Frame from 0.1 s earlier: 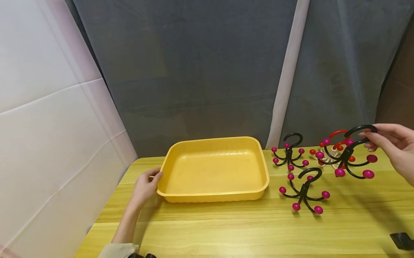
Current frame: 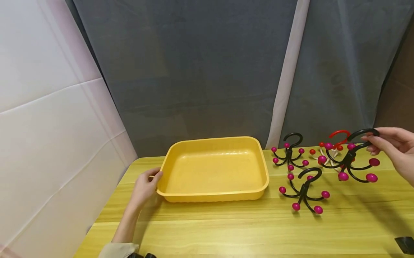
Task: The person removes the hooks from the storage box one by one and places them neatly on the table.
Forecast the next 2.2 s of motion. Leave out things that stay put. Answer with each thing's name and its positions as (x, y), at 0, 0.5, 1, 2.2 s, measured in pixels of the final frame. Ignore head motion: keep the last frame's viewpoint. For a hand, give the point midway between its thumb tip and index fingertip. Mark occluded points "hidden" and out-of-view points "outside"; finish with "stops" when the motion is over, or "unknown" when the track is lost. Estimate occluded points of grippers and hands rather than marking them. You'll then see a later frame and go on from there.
black hook with pink ball tips: (349, 158) (354, 172) (357, 184) (358, 188)
right hand: (358, 134) (361, 150) (362, 162) (366, 162)

